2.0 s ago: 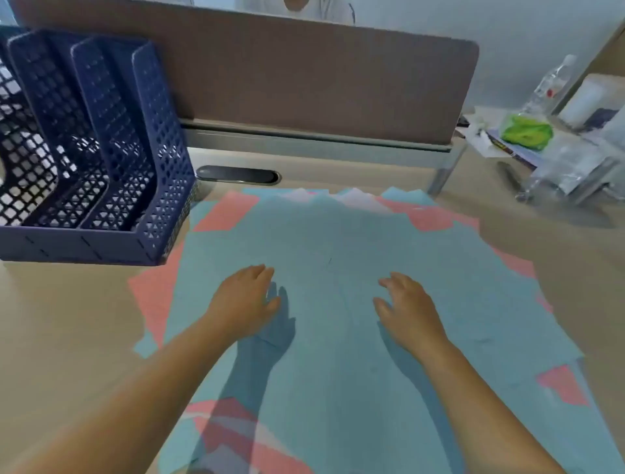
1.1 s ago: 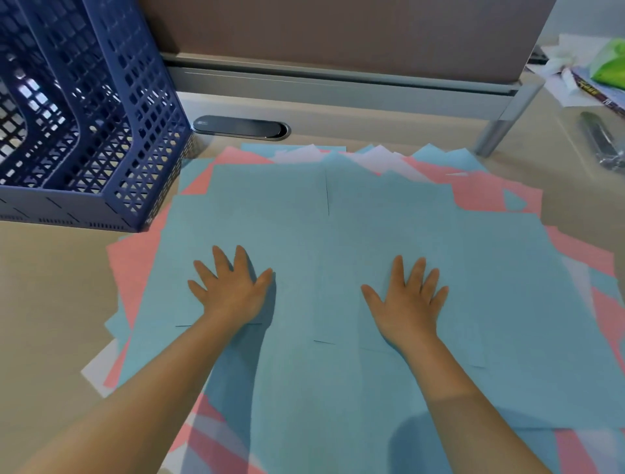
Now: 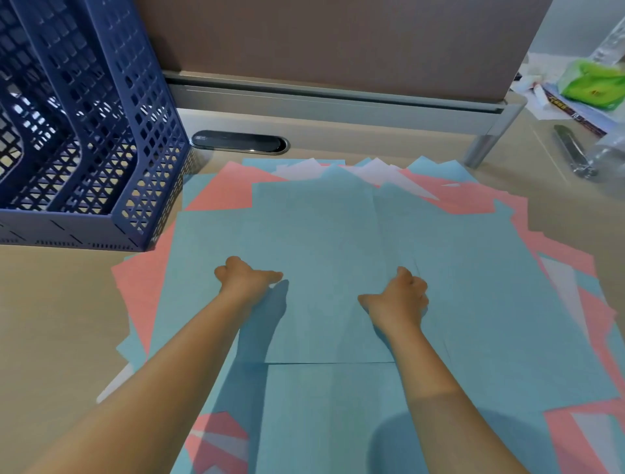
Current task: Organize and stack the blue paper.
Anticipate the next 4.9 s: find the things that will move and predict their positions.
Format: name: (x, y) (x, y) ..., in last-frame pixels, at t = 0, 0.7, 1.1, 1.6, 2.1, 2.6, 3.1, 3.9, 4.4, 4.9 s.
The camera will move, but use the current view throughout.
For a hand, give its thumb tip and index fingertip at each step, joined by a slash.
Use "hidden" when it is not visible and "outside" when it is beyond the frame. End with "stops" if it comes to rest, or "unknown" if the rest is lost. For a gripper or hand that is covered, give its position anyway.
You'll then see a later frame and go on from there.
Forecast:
stack of blue paper sheets: (327, 308) (313, 309) (304, 300) (313, 295) (320, 298) (334, 308) (331, 306) (264, 325) (332, 310) (337, 308)
left hand: (278, 269)/(238, 263) (230, 270)/(229, 285) (235, 286)/(235, 284) (224, 262)/(230, 255) (243, 247)/(233, 259) (273, 260)/(246, 256) (265, 258)/(236, 252) (194, 304)/(189, 305) (255, 277)/(241, 290) (301, 260)/(270, 230)
right hand: (362, 296)/(399, 269) (375, 303)/(371, 307) (365, 274)/(368, 287) (426, 294)/(428, 297) (375, 266)/(394, 262) (407, 299)/(458, 291) (385, 297)/(414, 285) (317, 285)/(323, 270) (396, 279)/(401, 271) (391, 269)/(427, 255)

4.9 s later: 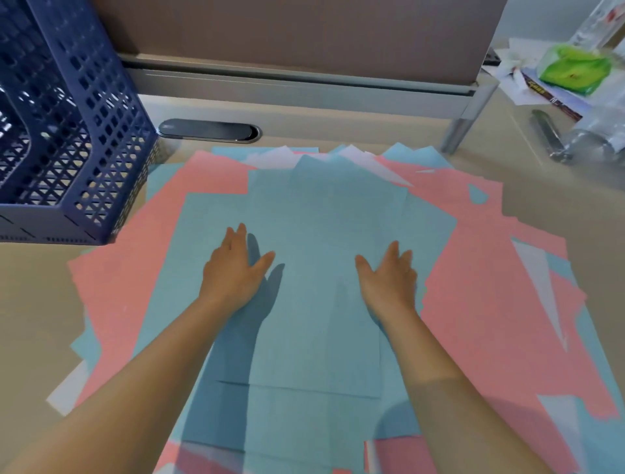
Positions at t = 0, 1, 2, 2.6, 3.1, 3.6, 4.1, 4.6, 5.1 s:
stack of blue paper sheets: (308, 298) (296, 298) (296, 321) (318, 311) (314, 319) (323, 332) (310, 324) (304, 305) (300, 320)
left hand: (267, 249)/(237, 219) (215, 265)/(181, 270) (224, 297)/(201, 305) (219, 291)/(202, 301) (217, 275)/(219, 273) (211, 280)/(203, 294) (221, 277)/(225, 297) (203, 336)/(202, 331) (239, 295)/(236, 308)
right hand: (361, 257)/(399, 241) (357, 271)/(377, 265) (352, 289)/(365, 279) (380, 278)/(377, 267) (384, 284)/(384, 280) (401, 292)/(413, 288) (370, 281)/(366, 276) (369, 253)/(365, 243) (357, 277)/(361, 271)

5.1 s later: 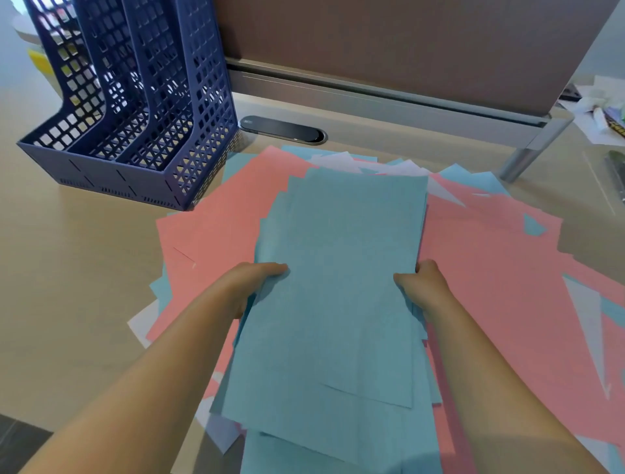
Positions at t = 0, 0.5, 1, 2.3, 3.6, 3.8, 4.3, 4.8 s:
stack of blue paper sheets: (337, 308) (357, 322) (347, 316) (308, 146) (308, 132) (310, 126) (307, 125) (318, 133)
left hand: (289, 272)/(283, 284) (302, 296)/(300, 287) (292, 293)/(289, 283) (224, 154)/(221, 136) (244, 129)/(243, 108) (256, 129)/(254, 105) (254, 81)/(243, 44) (261, 150)/(263, 125)
right hand: (396, 280)/(400, 277) (406, 285)/(400, 272) (392, 278)/(393, 275) (365, 176)/(362, 152) (360, 134)/(363, 121) (356, 143)/(361, 124) (367, 112)/(369, 83) (363, 174)/(362, 153)

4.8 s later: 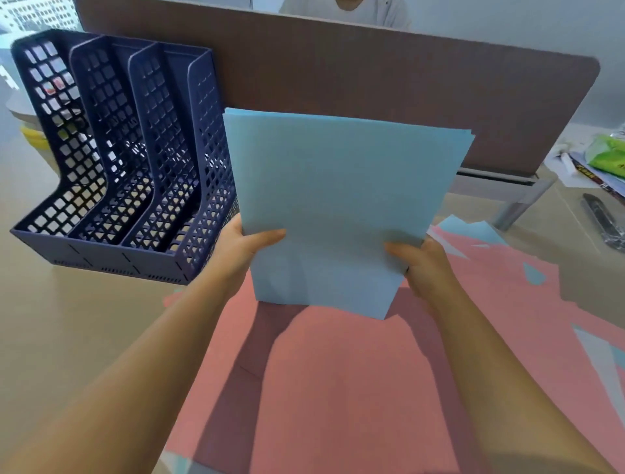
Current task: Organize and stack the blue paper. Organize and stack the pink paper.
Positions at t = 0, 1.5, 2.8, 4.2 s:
stack of blue paper sheets: (337, 215) outside (17, 262) (32, 264)
left hand: (284, 237)/(283, 210) outside outside (207, 354)/(225, 329)
right hand: (381, 249)/(379, 230) outside (38, 277)/(58, 275) (315, 433)/(339, 417)

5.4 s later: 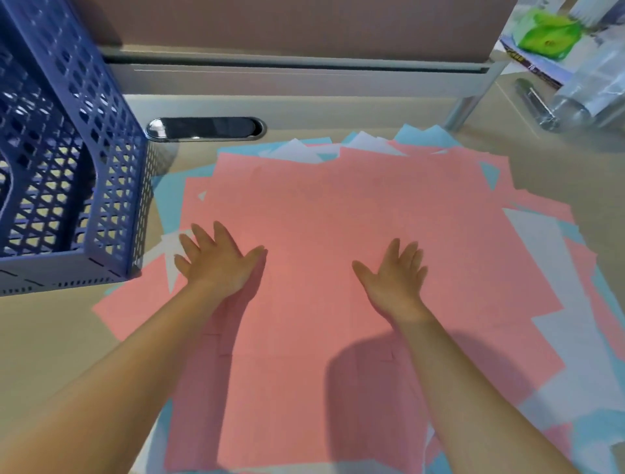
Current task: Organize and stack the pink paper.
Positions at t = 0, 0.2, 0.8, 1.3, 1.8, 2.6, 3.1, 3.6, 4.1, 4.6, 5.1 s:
stack of pink paper sheets: (337, 288) (331, 291) (322, 295) (329, 298) (347, 300) (321, 313) (301, 319) (313, 325) (324, 327) (318, 336) (330, 321)
left hand: (261, 243)/(212, 219) (276, 245)/(225, 227) (230, 292)/(202, 291) (213, 288)/(207, 304) (242, 294)/(238, 302) (215, 305)/(212, 294) (177, 318)/(185, 320) (211, 304)/(203, 322) (230, 312)/(213, 333) (244, 304)/(218, 320) (255, 316)/(254, 317)
right hand: (354, 260)/(398, 238) (331, 258)/(360, 231) (340, 264)/(342, 250) (383, 239)/(394, 228) (400, 244)/(411, 231) (364, 283)/(383, 257) (384, 270)/(382, 285) (365, 282)/(389, 270) (408, 298)/(435, 287) (405, 284)/(401, 297) (380, 294)/(379, 290)

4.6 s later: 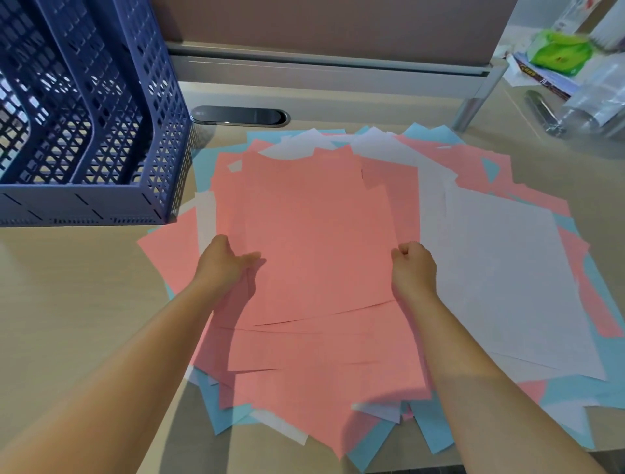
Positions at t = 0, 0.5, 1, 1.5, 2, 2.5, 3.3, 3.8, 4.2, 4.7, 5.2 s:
stack of pink paper sheets: (317, 283) (329, 275) (324, 272) (321, 272) (317, 261) (312, 267) (287, 247) (346, 259) (338, 176) outside (351, 70)
left hand: (258, 250)/(235, 255) (266, 262)/(265, 257) (255, 240)/(232, 228) (249, 264)/(237, 255) (217, 242)/(217, 257) (229, 227)/(220, 242) (233, 240)/(232, 233) (254, 237)/(236, 230) (289, 190)/(281, 188) (270, 70)/(266, 36) (296, 74)/(281, 37)
right hand: (398, 248)/(392, 257) (375, 257)/(376, 256) (402, 248)/(411, 245) (385, 247)/(386, 238) (393, 219)/(391, 214) (353, 219)/(347, 221) (332, 212)/(324, 202) (396, 201)/(388, 195) (397, 164)/(400, 145) (407, 40)/outside (395, 78)/(412, 48)

